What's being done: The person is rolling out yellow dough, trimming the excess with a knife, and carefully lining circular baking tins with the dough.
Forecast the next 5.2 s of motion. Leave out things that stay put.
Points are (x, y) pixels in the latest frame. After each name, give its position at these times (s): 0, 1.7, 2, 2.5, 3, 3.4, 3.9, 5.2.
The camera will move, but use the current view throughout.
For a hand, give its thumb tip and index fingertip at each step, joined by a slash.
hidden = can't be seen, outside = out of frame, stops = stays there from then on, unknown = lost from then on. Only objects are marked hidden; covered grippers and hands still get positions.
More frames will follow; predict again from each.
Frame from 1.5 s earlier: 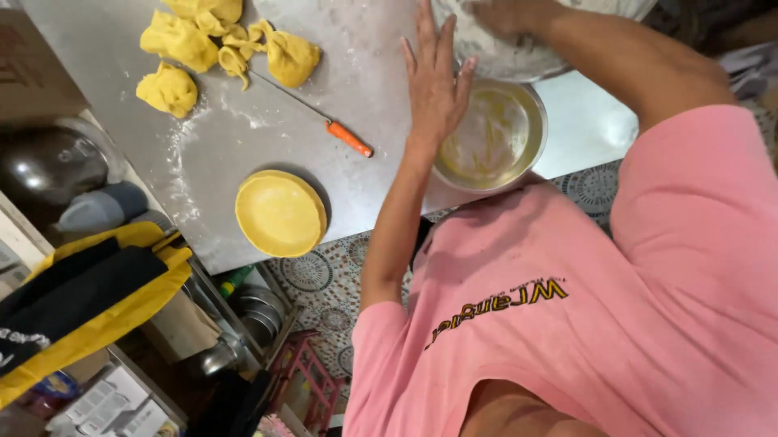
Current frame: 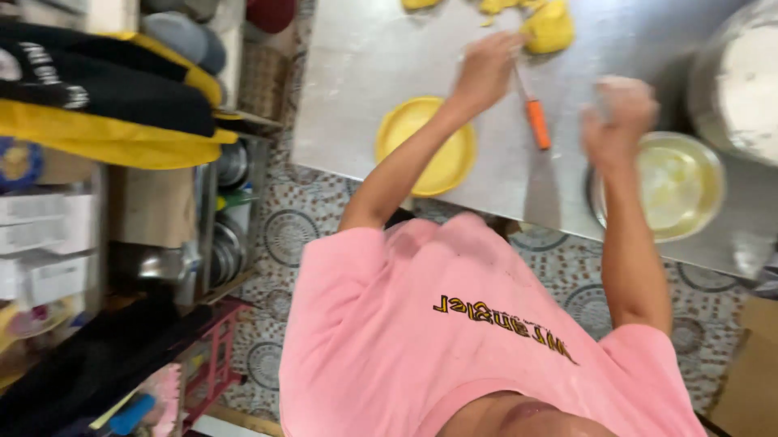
round baking tin lined with yellow dough: (425, 147) (436, 157) (429, 153) (442, 161) (448, 167) (450, 168) (456, 173) (448, 167)
left hand: (518, 72)/(537, 46) (427, 156)/(424, 157) (439, 176)/(430, 163) (442, 172)/(435, 169) (443, 175)/(439, 171) (446, 180)/(433, 178) (453, 175)/(442, 168) (462, 183)/(455, 171)
right hand: (588, 104)/(601, 87) (451, 165)/(458, 164) (454, 171)/(449, 162) (462, 172)/(463, 176) (462, 178)/(462, 179) (452, 181)/(460, 173) (472, 177)/(480, 177) unknown

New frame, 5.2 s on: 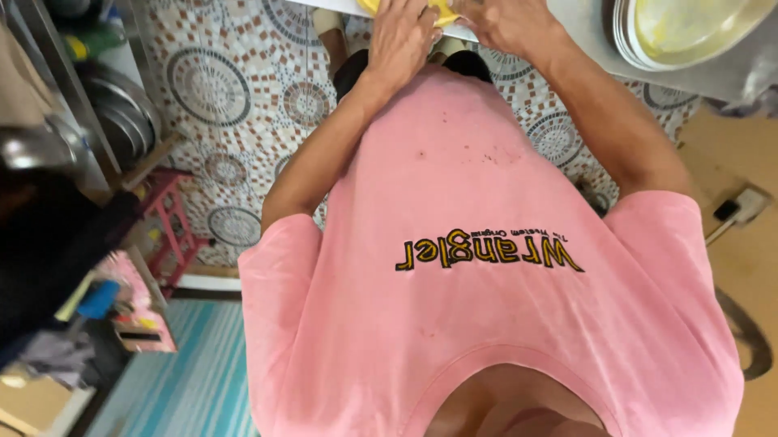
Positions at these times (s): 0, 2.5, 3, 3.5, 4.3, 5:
round baking tin lined with yellow dough: (425, 5) outside outside outside outside outside

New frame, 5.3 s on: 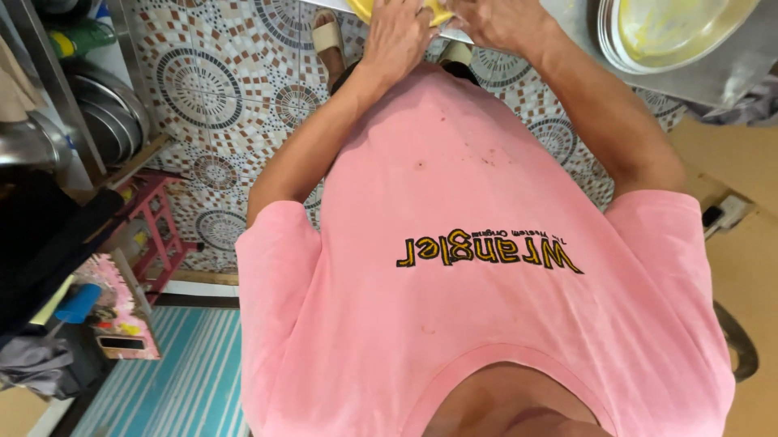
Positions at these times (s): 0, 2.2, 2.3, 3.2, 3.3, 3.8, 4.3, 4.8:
round baking tin lined with yellow dough: (416, 5) (440, 34) (441, 36) (423, 20) (431, 25) (425, 24) outside outside
left hand: (437, 29)/(421, 15) (425, 35)/(421, 33) unknown
right hand: (447, 24)/(450, 0) (445, 52)/(449, 32) (459, 47)/(454, 43) (449, 44)/(458, 27) (465, 33)/(457, 27) (437, 55)/(441, 37) (441, 43)/(453, 2) (441, 38)/(449, 29)

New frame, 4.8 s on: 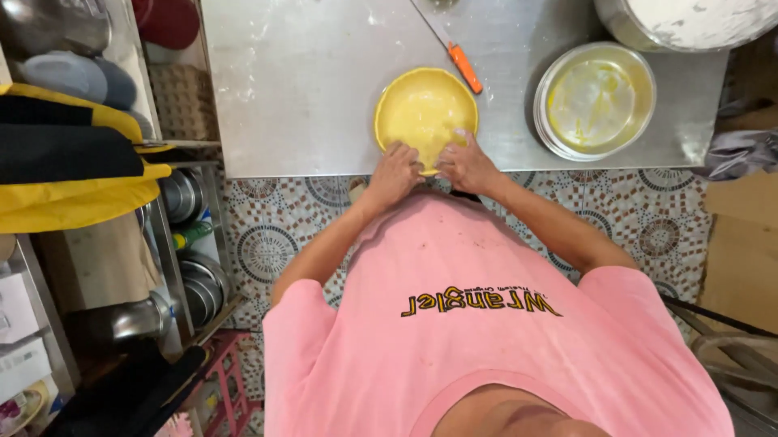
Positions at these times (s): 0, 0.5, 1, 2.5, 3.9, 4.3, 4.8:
left hand: (427, 176)/(417, 169) (421, 171)/(414, 164) (426, 172)/(419, 162) (443, 168)/(435, 159) stops
right hand: (433, 174)/(438, 167) (434, 168)/(436, 161) (435, 171)/(439, 157) (457, 154)/(455, 154) stops

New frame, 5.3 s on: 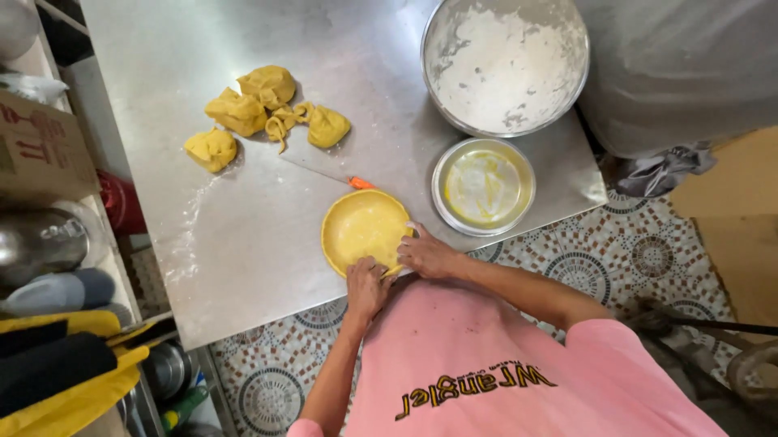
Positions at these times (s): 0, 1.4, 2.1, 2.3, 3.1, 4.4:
round baking tin lined with yellow dough: (367, 233) (349, 232) (353, 229) (350, 230) (340, 240) (347, 231)
left hand: (395, 281)/(385, 275) (383, 276)/(376, 271) (377, 278)/(369, 277) (371, 274)/(364, 272) (381, 279)/(374, 269) (373, 277)/(366, 271)
right hand: (399, 266)/(401, 264) (391, 265)/(384, 256) (373, 276)/(376, 266) (372, 269)/(377, 262) (378, 263)/(381, 257) (374, 276)/(374, 263)

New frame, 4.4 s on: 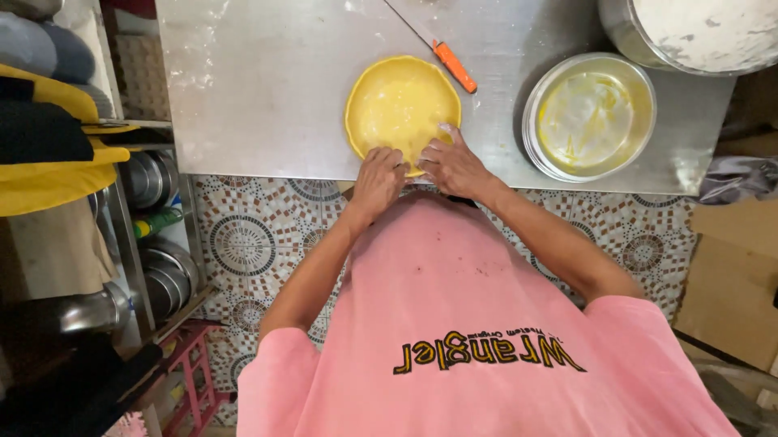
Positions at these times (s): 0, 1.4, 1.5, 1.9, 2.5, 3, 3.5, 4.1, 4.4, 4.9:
round baking tin lined with yellow dough: (404, 115) (426, 118) (421, 117) (373, 109) (391, 115) (404, 114) (389, 118) (401, 119) (407, 121) (411, 121)
left hand: (411, 179)/(406, 169) (380, 127)/(358, 102) (370, 120)/(350, 107) (379, 166)/(365, 140) (399, 182)/(392, 176) (397, 188)/(389, 177) (404, 184)/(395, 179) (406, 184)/(397, 178) (408, 187)/(400, 178) (394, 187)/(391, 173)
right hand: (418, 179)/(422, 165) (470, 131)/(489, 110) (467, 115)/(485, 102) (418, 157)/(421, 123) (411, 179)/(410, 165) (415, 183)/(420, 173) (414, 182)/(419, 168) (411, 183)/(416, 173) (413, 184)/(421, 175) (434, 178)/(433, 165)

